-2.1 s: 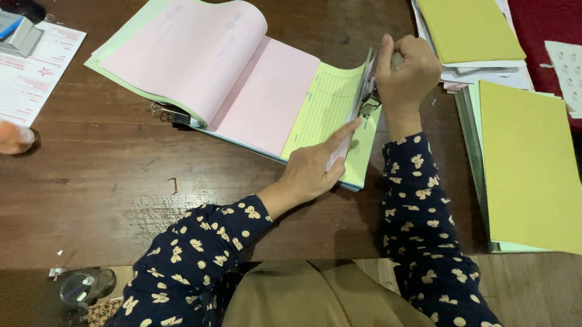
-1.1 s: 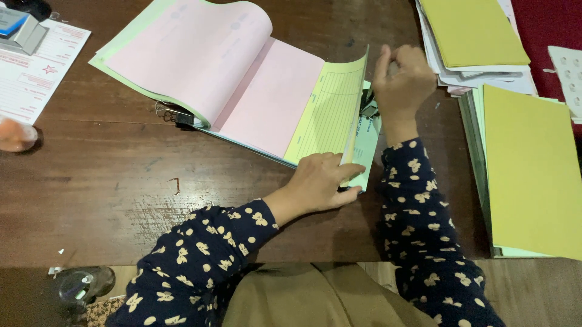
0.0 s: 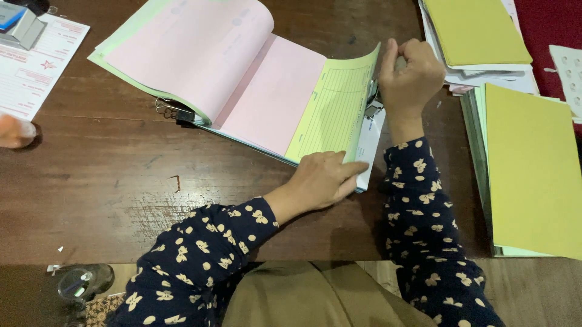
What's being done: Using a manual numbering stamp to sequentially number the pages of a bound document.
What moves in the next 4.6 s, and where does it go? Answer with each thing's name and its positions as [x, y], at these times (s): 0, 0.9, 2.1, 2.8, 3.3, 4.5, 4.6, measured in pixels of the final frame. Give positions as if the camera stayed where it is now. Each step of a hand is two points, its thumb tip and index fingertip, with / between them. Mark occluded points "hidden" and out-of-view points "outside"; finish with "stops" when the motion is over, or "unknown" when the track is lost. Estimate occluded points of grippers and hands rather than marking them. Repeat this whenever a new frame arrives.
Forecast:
metal numbering stamp: [376, 98] [377, 101] [414, 83] [441, 80] [445, 80] [382, 100] [396, 88]
left hand: [355, 178]/[367, 157] [362, 185]/[361, 169] [359, 172]/[356, 169] [366, 175]/[354, 175] [362, 174]/[348, 175] [354, 177]/[368, 161] [363, 191]/[365, 170]
right hand: [394, 41]/[397, 63] [392, 43]/[395, 64] [462, 18]/[457, 51] [509, 11]/[493, 52] [507, 12]/[492, 51] [404, 40]/[406, 67] [425, 31]/[424, 58]

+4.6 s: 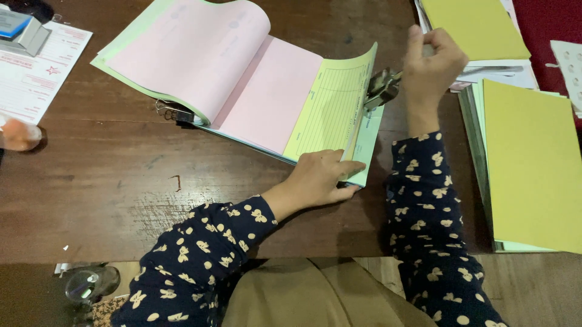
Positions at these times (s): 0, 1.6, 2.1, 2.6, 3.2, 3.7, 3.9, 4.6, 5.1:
metal numbering stamp: [389, 85] hidden hidden [370, 96] [401, 81] [372, 94] [370, 97] [376, 95] [377, 91]
left hand: [359, 187]/[361, 167] [92, 104]/[45, 74] [16, 109]/outside [379, 183]/[369, 164] [360, 169]/[343, 166] [359, 169]/[363, 137] [356, 166]/[350, 165] [361, 172]/[338, 151] [357, 167]/[343, 165]

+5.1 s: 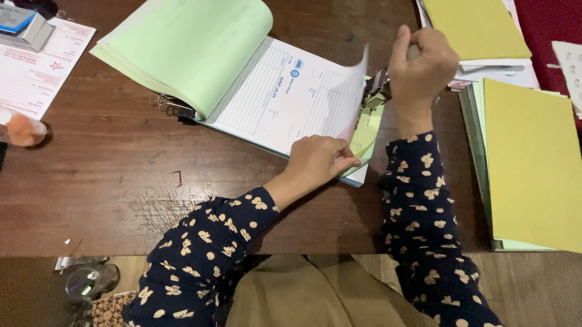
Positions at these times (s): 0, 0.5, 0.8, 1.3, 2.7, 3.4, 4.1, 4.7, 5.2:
metal numbering stamp: [381, 86] [371, 92] [378, 90] [382, 86] [376, 95] [374, 89] [406, 74] [407, 75] [374, 96]
left hand: [361, 163]/[347, 161] [361, 164]/[334, 159] [358, 161]/[366, 133] [362, 164]/[335, 155] [360, 163]/[357, 128] [362, 164]/[332, 161] [360, 162]/[338, 160] [360, 163]/[339, 161] [360, 163]/[353, 153]
right hand: [407, 25]/[410, 52] [387, 34]/[392, 56] [394, 30]/[397, 57] [412, 21]/[411, 49] [391, 32]/[394, 56] [390, 36]/[394, 59] [446, 10]/[444, 42] [443, 13]/[443, 44] [391, 33]/[395, 58]

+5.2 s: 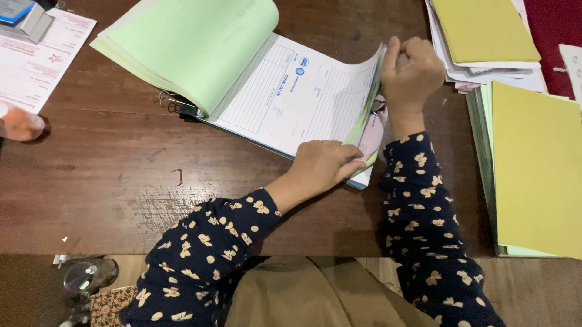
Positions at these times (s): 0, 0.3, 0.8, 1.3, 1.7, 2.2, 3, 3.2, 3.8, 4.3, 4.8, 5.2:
metal numbering stamp: [380, 98] [396, 87] [412, 80] [381, 100] [397, 85] [390, 91] [378, 98] [377, 97] [407, 83] [377, 96] [435, 77] [380, 92]
left hand: [364, 166]/[357, 156] [366, 167]/[341, 157] [366, 167]/[343, 163] [366, 165]/[349, 147] [364, 168]/[354, 164] [245, 61]/[238, 61] [227, 111]/[209, 63] [56, 112]/[11, 97] [99, 83]/[97, 82] [366, 184]/[361, 166] [361, 167]/[348, 163] [361, 185]/[361, 168]
right hand: [400, 34]/[403, 60] [432, 19]/[432, 50] [450, 14]/[447, 45] [397, 38]/[400, 62] [431, 24]/[429, 53] [411, 25]/[416, 52] [387, 44]/[404, 50] [383, 51]/[396, 51] [443, 14]/[451, 54] [394, 39]/[400, 62] [496, 7]/[489, 48] [398, 34]/[403, 59]

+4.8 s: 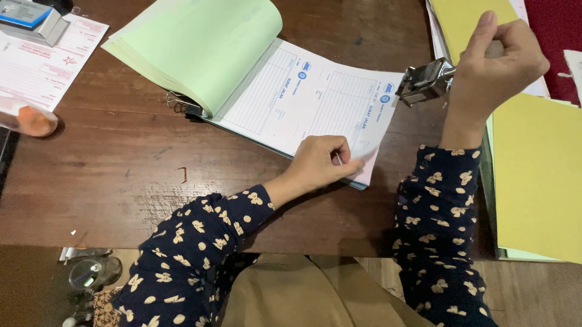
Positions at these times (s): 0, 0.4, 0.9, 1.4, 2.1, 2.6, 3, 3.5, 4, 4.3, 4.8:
metal numbering stamp: [431, 79] [378, 93] [423, 75] [373, 97] [375, 96] [387, 92] [381, 93] [407, 82] [377, 98] [418, 80] [375, 99]
left hand: [358, 166]/[346, 163] [358, 185]/[359, 168] [356, 164]/[348, 165] [360, 185]/[360, 167] [345, 152]/[350, 112] [358, 165]/[360, 160] [351, 154]/[348, 135] [358, 160]/[357, 157] [361, 182]/[361, 166] [358, 161]/[353, 159] [360, 183]/[360, 167]
right hand: [489, 12]/[483, 51] [396, 38]/[401, 62] [469, 12]/[462, 47] [392, 45]/[394, 70] [397, 40]/[399, 65] [418, 33]/[417, 61] [410, 32]/[411, 59] [446, 19]/[444, 52] [396, 42]/[398, 65] [461, 18]/[455, 49] [391, 47]/[393, 70]

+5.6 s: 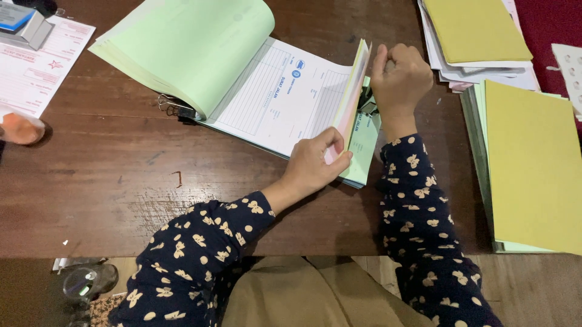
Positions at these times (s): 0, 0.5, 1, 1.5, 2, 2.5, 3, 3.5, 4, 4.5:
metal numbering stamp: [370, 98] [413, 77] [369, 94] [370, 96] [390, 86] [370, 95] [374, 92] [376, 94] [398, 79] [370, 96]
left hand: [348, 154]/[338, 149] [354, 160]/[357, 157] [218, 61]/[180, 11] [229, 106]/[221, 62] [12, 132]/outside [300, 137]/[286, 135] [363, 159]/[360, 153] [360, 168]/[346, 131] [357, 163]/[340, 158] [358, 162]/[352, 157]
right hand: [387, 41]/[390, 64] [465, 11]/[458, 48] [385, 32]/[393, 59] [386, 38]/[397, 64] [419, 22]/[426, 52] [388, 35]/[395, 61] [396, 32]/[396, 57] [391, 34]/[395, 59] [433, 14]/[430, 48] [388, 39]/[392, 63]

